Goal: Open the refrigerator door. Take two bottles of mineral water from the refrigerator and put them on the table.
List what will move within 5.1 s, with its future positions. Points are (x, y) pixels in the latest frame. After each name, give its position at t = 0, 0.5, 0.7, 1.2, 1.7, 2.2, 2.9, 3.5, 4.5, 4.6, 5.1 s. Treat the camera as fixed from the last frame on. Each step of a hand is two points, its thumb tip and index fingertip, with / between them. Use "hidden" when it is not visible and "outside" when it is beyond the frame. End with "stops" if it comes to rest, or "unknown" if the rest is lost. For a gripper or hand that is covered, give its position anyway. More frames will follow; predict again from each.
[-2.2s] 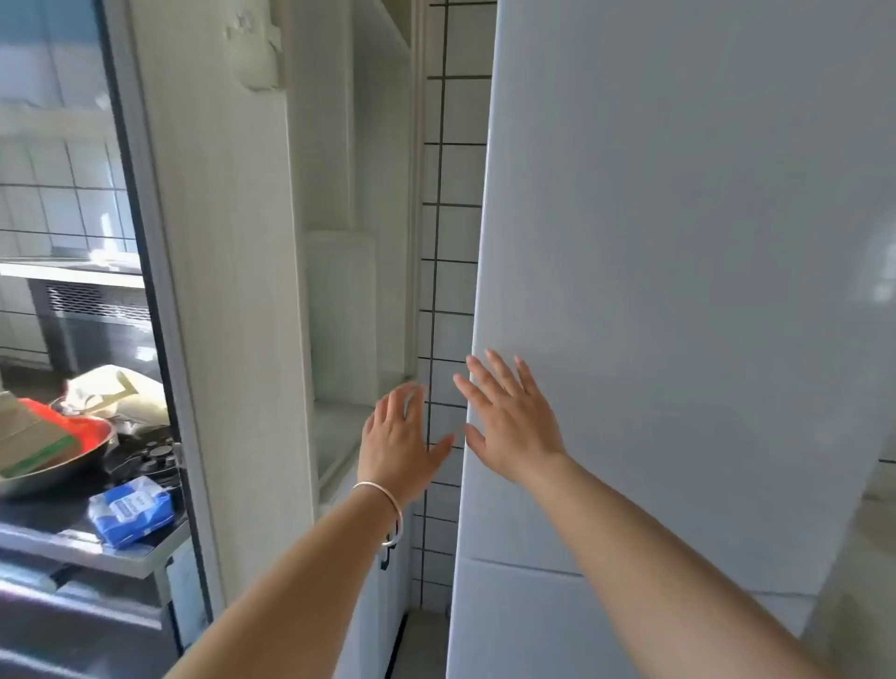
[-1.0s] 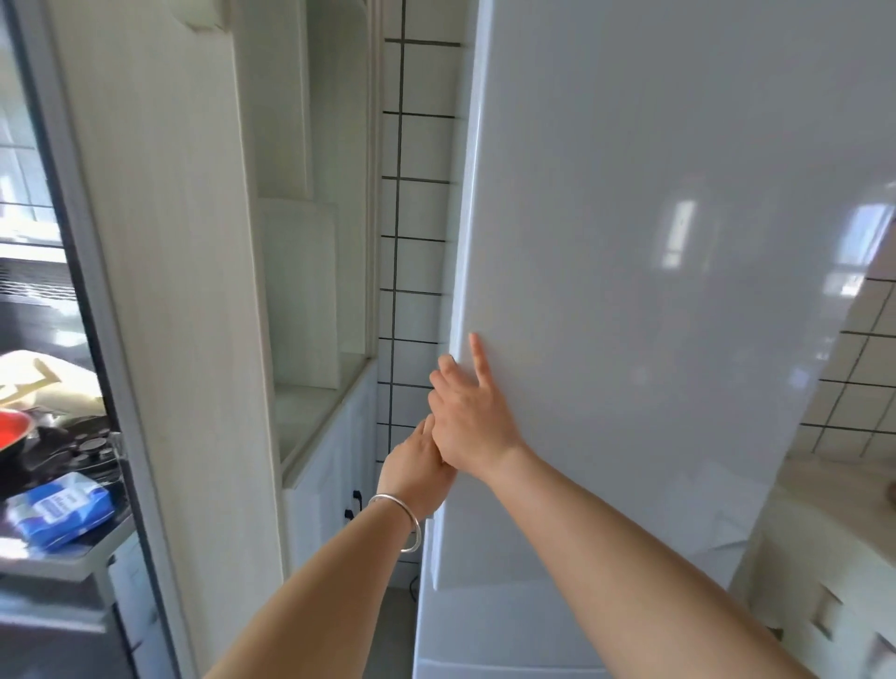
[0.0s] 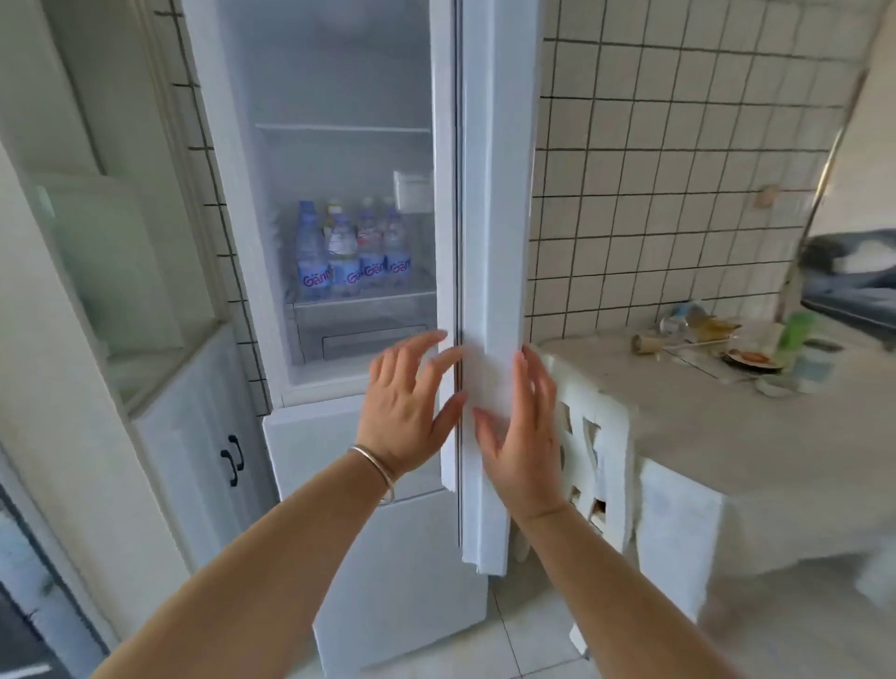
white upper refrigerator door: (493, 252) (583, 234) (598, 223) (606, 214) (609, 219) (610, 216) (623, 239) stops
blue-capped Ganten water bottle: (314, 260) (314, 260) (314, 260) (314, 260) (314, 260) (314, 260) (314, 260) (314, 260) (315, 244) (319, 243) (398, 330)
blue-capped Ganten water bottle: (344, 258) (344, 258) (344, 258) (344, 258) (344, 258) (344, 258) (344, 258) (344, 258) (348, 239) (355, 238) (434, 329)
left hand: (462, 384)/(457, 346) (639, 384)/(669, 340) (688, 378)/(717, 330) (722, 390)/(752, 334) (709, 370)/(727, 321) (710, 370)/(726, 323) (494, 322)/(499, 313) (332, 277)/(320, 260) (332, 245)/(310, 243) (337, 245)/(314, 241) (410, 334)/(393, 329)
right hand: (479, 401)/(520, 348) (672, 399)/(705, 352) (705, 389)/(754, 339) (741, 344)/(795, 318) (741, 339)/(802, 315) (726, 341)/(799, 317) (524, 314)/(531, 292) (351, 287)/(364, 269) (331, 253)/(350, 244) (335, 251)/(357, 243) (406, 338)/(443, 332)

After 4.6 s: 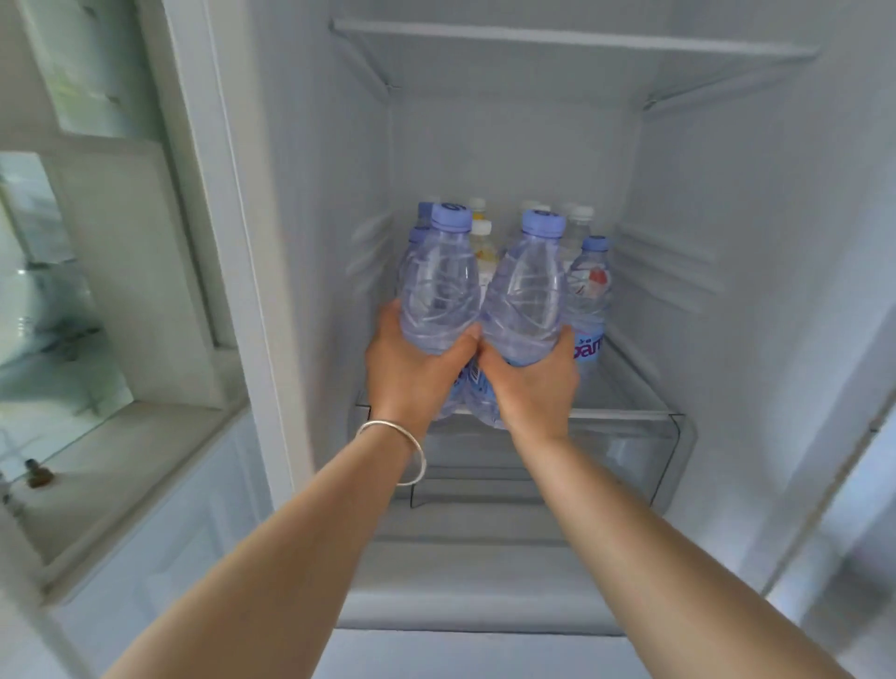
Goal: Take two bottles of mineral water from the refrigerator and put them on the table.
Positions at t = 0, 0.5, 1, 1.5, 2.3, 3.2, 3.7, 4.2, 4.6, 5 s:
blue-capped Ganten water bottle: (440, 308) outside hidden hidden hidden outside outside outside outside outside
blue-capped Ganten water bottle: (524, 315) outside hidden hidden hidden outside outside outside outside outside
left hand: (477, 327)/(430, 304) outside unknown
right hand: (472, 339)/(522, 322) outside unknown

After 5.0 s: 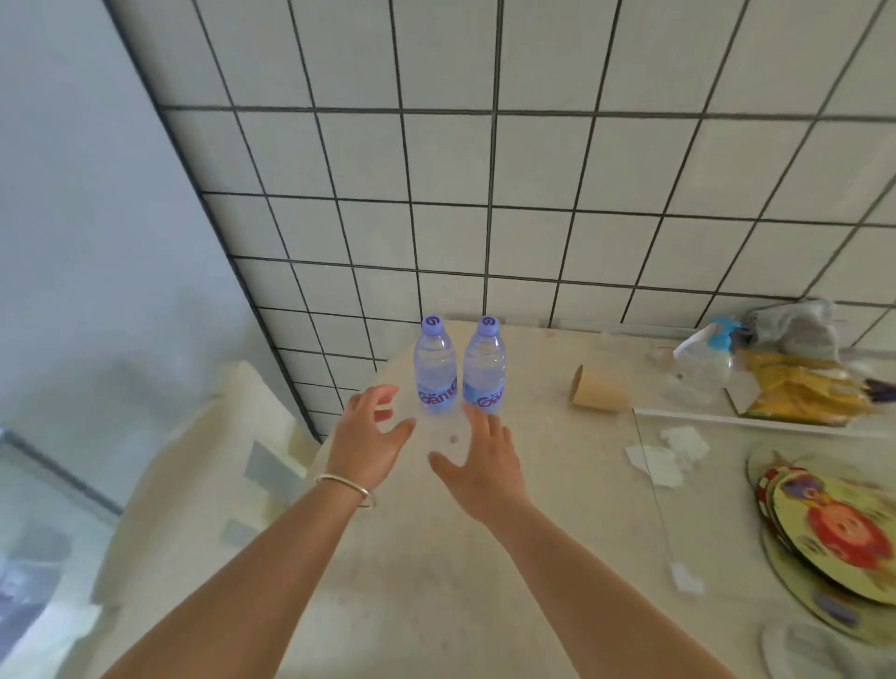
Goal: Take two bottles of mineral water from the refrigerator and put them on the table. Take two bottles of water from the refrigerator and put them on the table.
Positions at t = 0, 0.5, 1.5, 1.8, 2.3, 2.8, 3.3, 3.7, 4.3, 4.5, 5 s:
left hand: (412, 423)/(397, 393) outside unknown
right hand: (432, 451)/(466, 402) outside unknown

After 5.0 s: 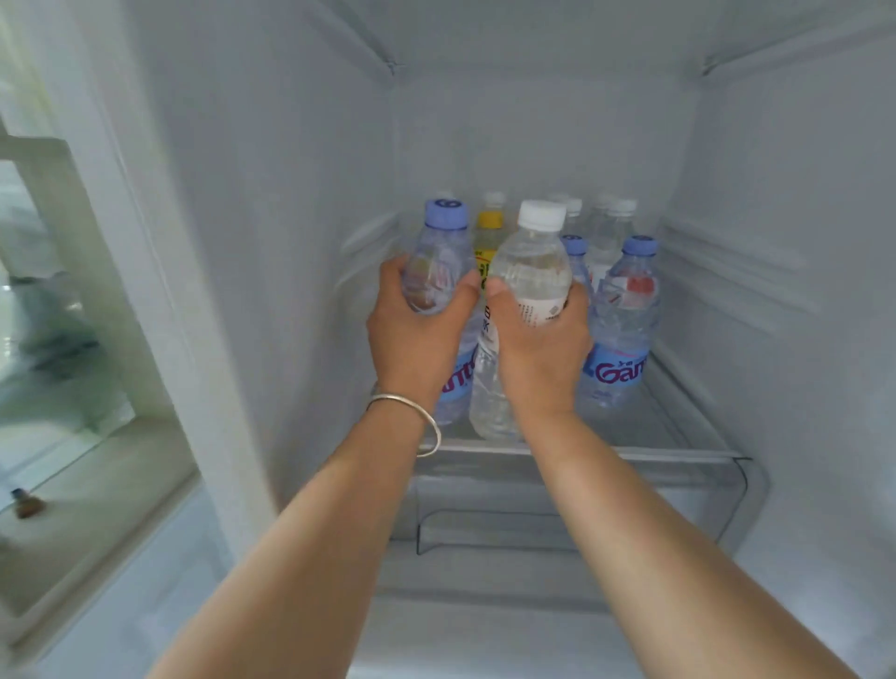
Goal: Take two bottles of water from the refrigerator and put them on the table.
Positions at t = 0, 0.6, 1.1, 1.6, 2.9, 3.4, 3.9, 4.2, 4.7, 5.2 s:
blue-capped Ganten water bottle: (441, 311) outside hidden hidden hidden outside outside outside outside outside
white-capped clear water bottle: (524, 319) outside hidden hidden hidden outside outside outside outside outside
left hand: (478, 276)/(438, 271) outside unknown
right hand: (490, 280)/(530, 268) outside unknown

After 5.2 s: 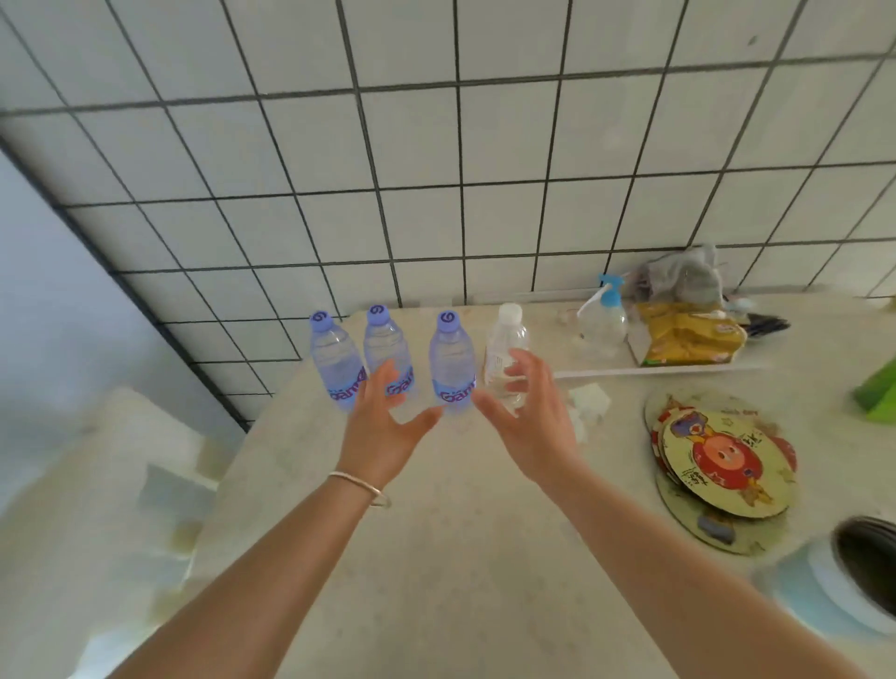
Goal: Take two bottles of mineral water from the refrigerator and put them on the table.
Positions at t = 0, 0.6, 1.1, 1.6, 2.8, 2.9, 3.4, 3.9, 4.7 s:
left hand: (440, 411)/(396, 361) outside unknown
right hand: (470, 392)/(505, 352) outside unknown

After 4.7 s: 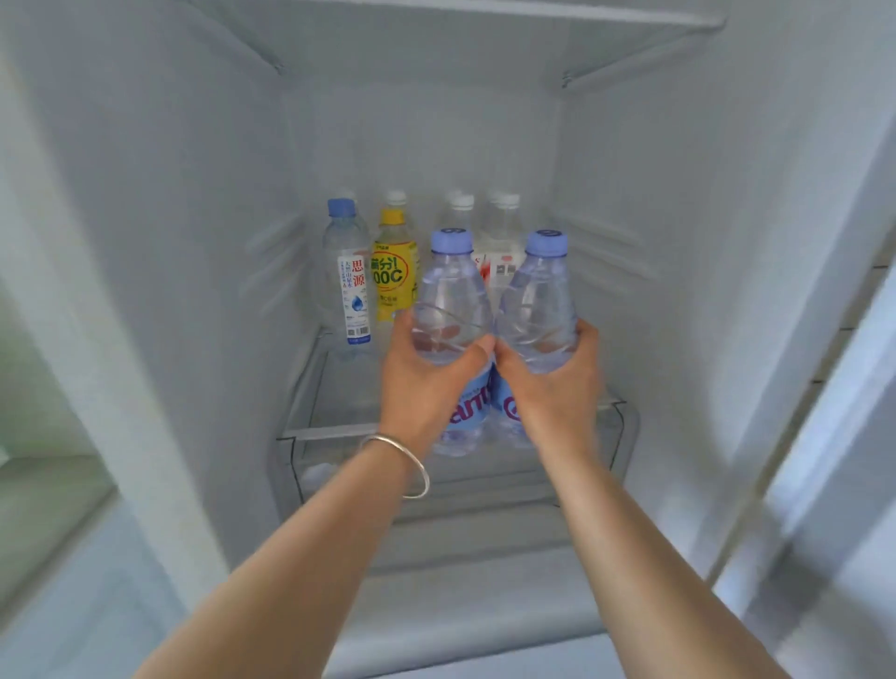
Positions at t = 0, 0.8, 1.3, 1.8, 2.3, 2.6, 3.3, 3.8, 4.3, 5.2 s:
blue-capped Ganten water bottle: (454, 340) hidden hidden hidden outside outside outside outside outside outside
blue-capped Ganten water bottle: (533, 337) hidden hidden hidden hidden outside outside outside outside outside

